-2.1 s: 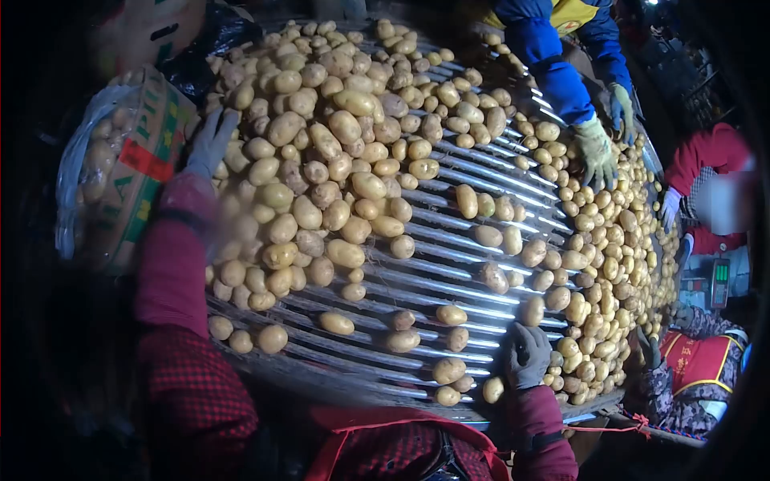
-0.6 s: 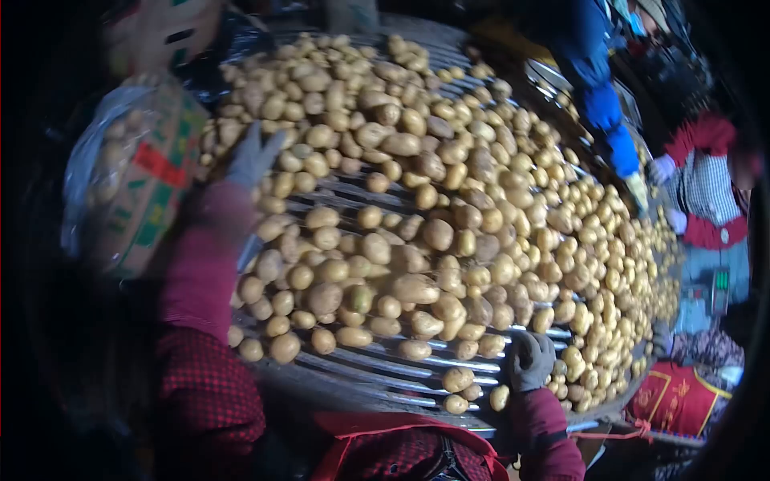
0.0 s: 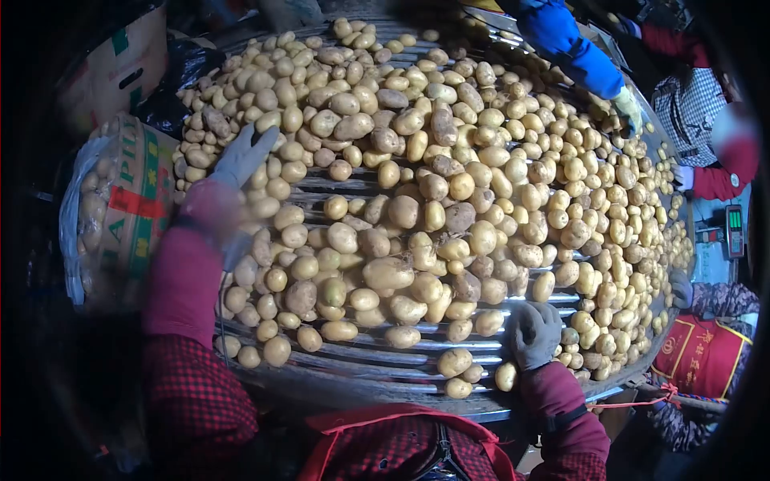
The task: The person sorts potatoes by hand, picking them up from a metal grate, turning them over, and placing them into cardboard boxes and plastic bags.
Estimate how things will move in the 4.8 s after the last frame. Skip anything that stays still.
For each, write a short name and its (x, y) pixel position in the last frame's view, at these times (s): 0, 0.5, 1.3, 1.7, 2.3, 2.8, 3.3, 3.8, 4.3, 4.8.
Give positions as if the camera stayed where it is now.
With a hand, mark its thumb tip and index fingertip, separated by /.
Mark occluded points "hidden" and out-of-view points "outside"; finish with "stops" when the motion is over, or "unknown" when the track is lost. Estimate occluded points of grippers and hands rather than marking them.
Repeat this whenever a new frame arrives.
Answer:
left hand: (273, 134)/(256, 124) (334, 135)/(326, 110) (401, 264)/(401, 198) (191, 223)/(176, 213) (237, 226)/(224, 203) (310, 289)/(292, 235) (233, 271)/(219, 250) (366, 283)/(357, 234) (574, 263)/(596, 218) (560, 306)/(583, 277)
right hand: (518, 320)/(522, 304) (519, 318)/(525, 304) (515, 318)/(519, 308) (515, 317)/(519, 306) (516, 319)/(518, 308) (518, 319)/(521, 305) (516, 322)/(520, 308) (479, 385)/(484, 363) (565, 354)/(578, 339) (577, 349)/(587, 336)

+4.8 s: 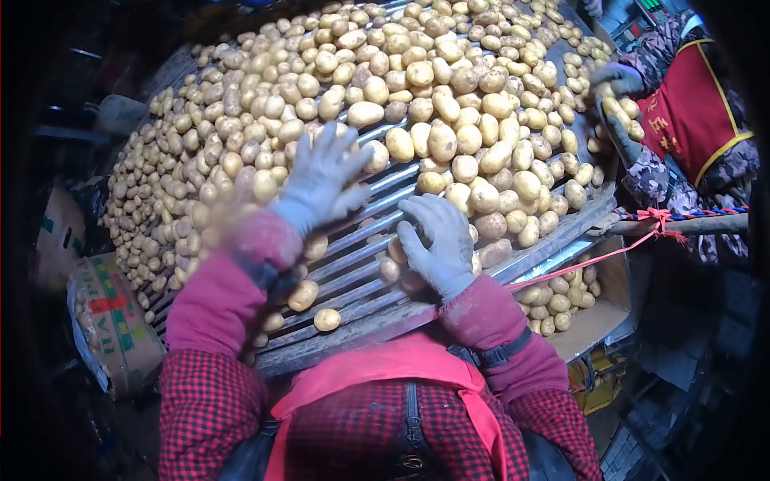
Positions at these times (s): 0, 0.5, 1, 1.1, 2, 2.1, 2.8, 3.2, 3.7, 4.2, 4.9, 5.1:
large pale potato: hidden (343, 244) (319, 246) (325, 252) (420, 305) (423, 303) (427, 299) (430, 294) (545, 393) hidden hidden hidden
oval yellow-green potato: hidden (346, 204) (346, 204) (346, 204) (346, 204) (346, 204) (390, 158) (386, 178) (375, 163) (386, 176) (440, 310) (438, 309)
left hand: (362, 192)/(367, 149) (353, 318)/(360, 285) (298, 292)/(297, 261) (299, 264)/(295, 229) (365, 239)/(382, 219) (370, 251)/(389, 231) (388, 179)/(387, 146) (392, 199)/(397, 157) (391, 184)/(387, 151) (403, 200)/(400, 164) (327, 246)/(323, 198) (361, 268)/(366, 224)
right hand: (404, 228)/(407, 206) (406, 233)/(410, 212) (330, 260)/(325, 231) (337, 263)/(332, 238) (417, 291)/(408, 257) (424, 283)/(410, 251) (423, 288)/(409, 253) (432, 286)/(413, 245) (554, 391)/(563, 372) (563, 391)/(571, 373) (462, 304)/(440, 272) (458, 300)/(440, 271)

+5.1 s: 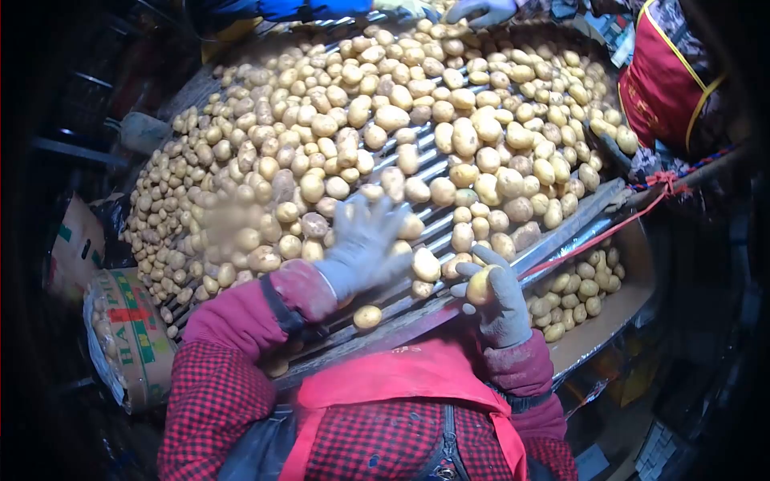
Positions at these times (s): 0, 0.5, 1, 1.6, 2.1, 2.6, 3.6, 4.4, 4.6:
oval yellow-green potato: (481, 286) (446, 255) (441, 252) (441, 251) (444, 245) (449, 252) (451, 264) (443, 281) (442, 288)
small greenish potato: hidden hidden hidden hidden hidden hidden (450, 237) (434, 246) (431, 252)
left hand: (402, 256)/(405, 212) (341, 116)/(328, 87) (392, 225)/(386, 188) (289, 120)/(287, 102) (309, 125)/(303, 114) (337, 161)/(333, 148) (306, 204)/(310, 160) (349, 202)/(336, 174) (351, 205)/(341, 177)
right hand: (501, 268)/(479, 250) (437, 270)/(439, 232) (432, 264)/(436, 225) (437, 256)/(441, 228) (450, 249)/(443, 226) (482, 224)/(447, 226) (473, 220)/(432, 216) (446, 240)/(423, 226) (434, 254)/(418, 229)

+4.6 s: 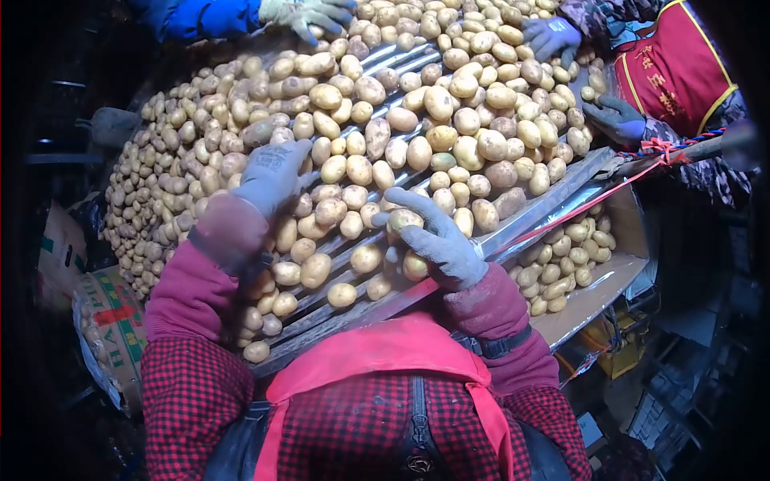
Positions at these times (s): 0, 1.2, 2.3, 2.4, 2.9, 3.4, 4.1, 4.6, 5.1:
oval yellow-green potato: (416, 265) (446, 243) (446, 240) (446, 240) (444, 239) (450, 272) (477, 375) (548, 415) (592, 405)
small greenish potato: (404, 224) (445, 200) (448, 199) (449, 198) (443, 199) (437, 230) (492, 342) (569, 394) (607, 399)
oblong yellow potato: hidden (416, 220) (418, 218) (417, 217) (415, 217) (417, 263) (458, 357) (548, 401) (600, 391)
greyish-brown potato: hidden hidden hidden hidden hidden (403, 225) (471, 325) (566, 381) (614, 385)
pinkish potato: hidden hidden (269, 146) (270, 145) (269, 147) (372, 246) (435, 325) (528, 357) (580, 366)
rough brown potato: hidden hidden hidden hidden hidden (355, 278) (406, 344) (502, 372) (567, 375)
left hand: (318, 176)/(307, 147) (328, 221)/(343, 191) (269, 163)/(275, 133) (269, 163)/(275, 134) (277, 169)/(283, 130) (356, 263)/(382, 217) (431, 333)/(457, 301) (522, 358)/(540, 339) (583, 361)/(588, 352)
right hand: (406, 226)/(389, 199) (476, 184)/(414, 183) (475, 180)/(414, 178) (477, 181)/(413, 177) (472, 178)/(406, 175) (463, 209)/(405, 195) (511, 338)/(479, 318) (580, 396)/(570, 375) (616, 407)/(618, 381)

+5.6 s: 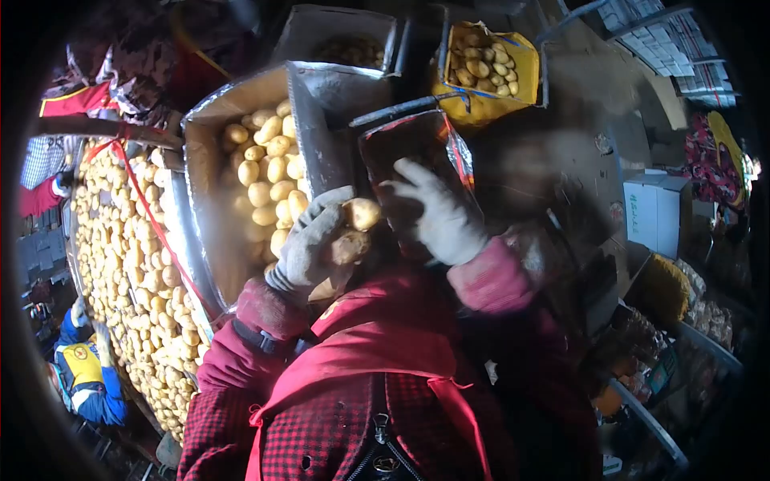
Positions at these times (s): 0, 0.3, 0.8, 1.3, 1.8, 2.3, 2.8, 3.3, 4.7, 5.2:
pinkish potato: (361, 214) (402, 208) (419, 247) (514, 291) hidden hidden hidden hidden hidden hidden
rough brown potato: (350, 247) (392, 232) (429, 280) (508, 309) hidden hidden hidden hidden hidden hidden
left hand: (335, 219)/(351, 197) (385, 253)/(394, 206) (376, 320)/(394, 295) (344, 327)/(355, 302) (241, 355)/(223, 332) (163, 371)/(142, 374) (133, 310)/(121, 305) (150, 347)/(145, 340) (159, 386)/(145, 392) (162, 346)/(145, 343)
right hand: (426, 185)/(403, 168) (425, 204)/(402, 188) (442, 242)/(416, 222) (524, 297)/(514, 283) (296, 237)/(287, 204) (179, 353)/(171, 345) (182, 353)/(173, 346) (185, 353)/(175, 347) (149, 346)/(158, 357) (145, 345)/(158, 351)

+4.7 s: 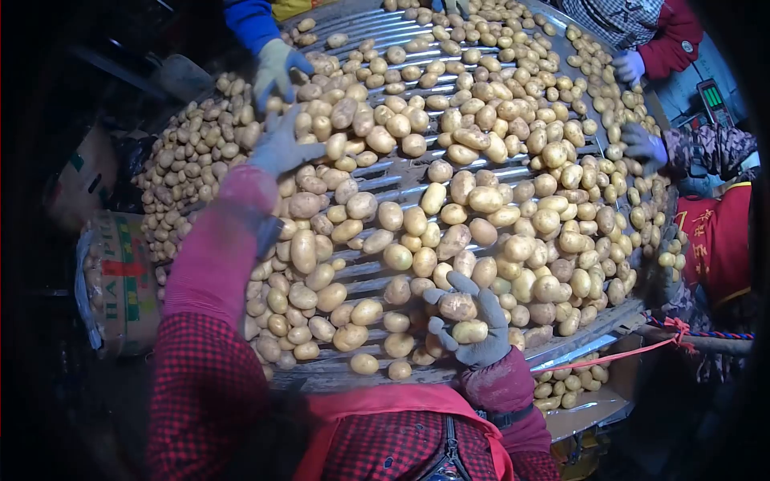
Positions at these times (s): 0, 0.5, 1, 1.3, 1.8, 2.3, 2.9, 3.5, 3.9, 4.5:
blemished brown potato: (457, 307) (465, 306) (469, 303) (466, 304) (466, 302) (473, 303) (474, 301) (477, 295) (466, 297) (468, 300)
small pale yellow potato: (470, 331) (475, 333) (479, 329) (476, 331) (477, 330) (482, 328) (482, 327) (480, 324) (490, 315) (491, 316)
left hand: (322, 150)/(301, 101) (438, 238)/(438, 191) (298, 270)/(275, 217) (316, 189)/(293, 145) (419, 251)/(411, 203) (339, 260)/(342, 235) (280, 172)/(278, 157) (358, 270)/(358, 239) (392, 312)/(394, 281) (338, 248)/(348, 219)
right hand: (490, 292)/(451, 277) (497, 294)/(458, 273) (500, 291)/(466, 269) (481, 300)/(459, 275) (502, 287)/(461, 267) (509, 286)/(468, 266) (512, 287)/(470, 264) (509, 287)/(467, 263) (516, 289)/(484, 260) (520, 285)/(485, 257)

